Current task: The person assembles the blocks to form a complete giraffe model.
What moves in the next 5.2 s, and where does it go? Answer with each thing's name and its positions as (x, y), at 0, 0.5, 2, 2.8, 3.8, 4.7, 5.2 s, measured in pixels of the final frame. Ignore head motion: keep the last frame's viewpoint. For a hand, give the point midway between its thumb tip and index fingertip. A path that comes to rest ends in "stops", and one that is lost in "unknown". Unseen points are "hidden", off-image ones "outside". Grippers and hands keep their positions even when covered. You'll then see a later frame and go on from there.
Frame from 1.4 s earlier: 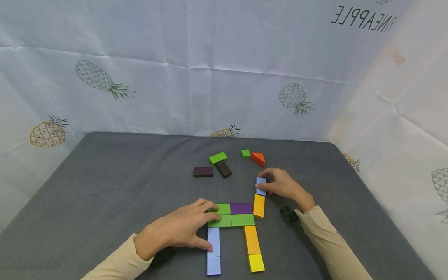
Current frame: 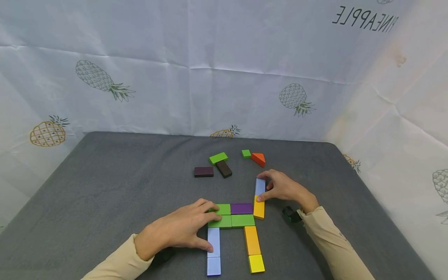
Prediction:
dark brown rectangular block: (223, 169) (223, 169) (222, 168) (225, 169) (235, 167) (252, 166) (263, 166)
right hand: (258, 190) (257, 189) (226, 170) (223, 171) (231, 169) (250, 168) (261, 168)

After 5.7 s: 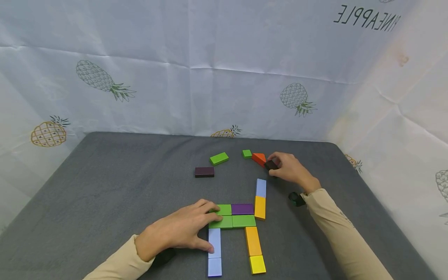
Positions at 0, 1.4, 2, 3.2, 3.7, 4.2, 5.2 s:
dark brown rectangular block: (272, 166) (263, 172) stops
right hand: (270, 167) (263, 168) (263, 168) (245, 158) (234, 158) (223, 160) (217, 168)

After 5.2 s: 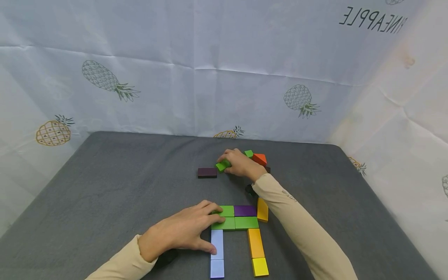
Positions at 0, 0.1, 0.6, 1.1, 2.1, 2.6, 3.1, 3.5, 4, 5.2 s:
green rectangular block: (223, 165) (225, 165) (230, 163) (240, 157) (258, 153) (265, 152) (272, 154) (272, 156) (270, 160) (266, 160)
right hand: (220, 169) (221, 169) (227, 165) (237, 158) (256, 153) (263, 151) (270, 152) (270, 154) (268, 156) (264, 160)

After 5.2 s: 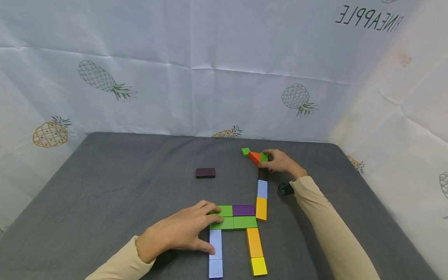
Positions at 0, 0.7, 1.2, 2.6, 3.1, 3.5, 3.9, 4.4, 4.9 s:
small green cube: (246, 152) (246, 152) (246, 152) (241, 153) (249, 148) (256, 147) (263, 146) (264, 148) (264, 151)
right hand: (262, 159) (261, 158) (253, 153) (237, 154) (246, 148) (254, 147) (261, 147) (264, 148) (264, 151)

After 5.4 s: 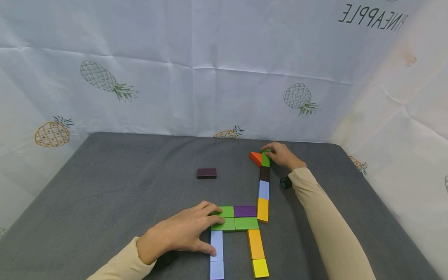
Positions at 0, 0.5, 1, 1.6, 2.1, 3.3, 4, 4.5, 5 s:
red-orange triangular block: (256, 158) (256, 158) (256, 158) (256, 158) (256, 158) (259, 150) (270, 149) (278, 150) (280, 151)
right hand: (265, 152) (267, 148) (268, 150) (259, 151) (255, 157) (258, 152) (269, 150) (276, 150) (279, 152)

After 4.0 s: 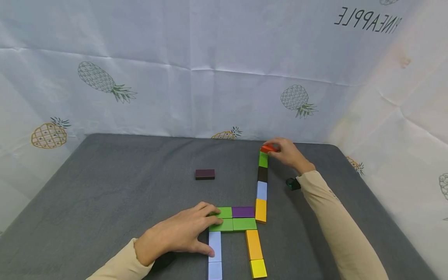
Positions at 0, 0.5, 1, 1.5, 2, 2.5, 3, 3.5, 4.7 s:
red-orange triangular block: (268, 149) (275, 150) stops
right hand: (267, 150) (274, 151) (276, 153) (277, 154) (276, 152) (276, 152) (276, 151) (275, 153) (257, 190)

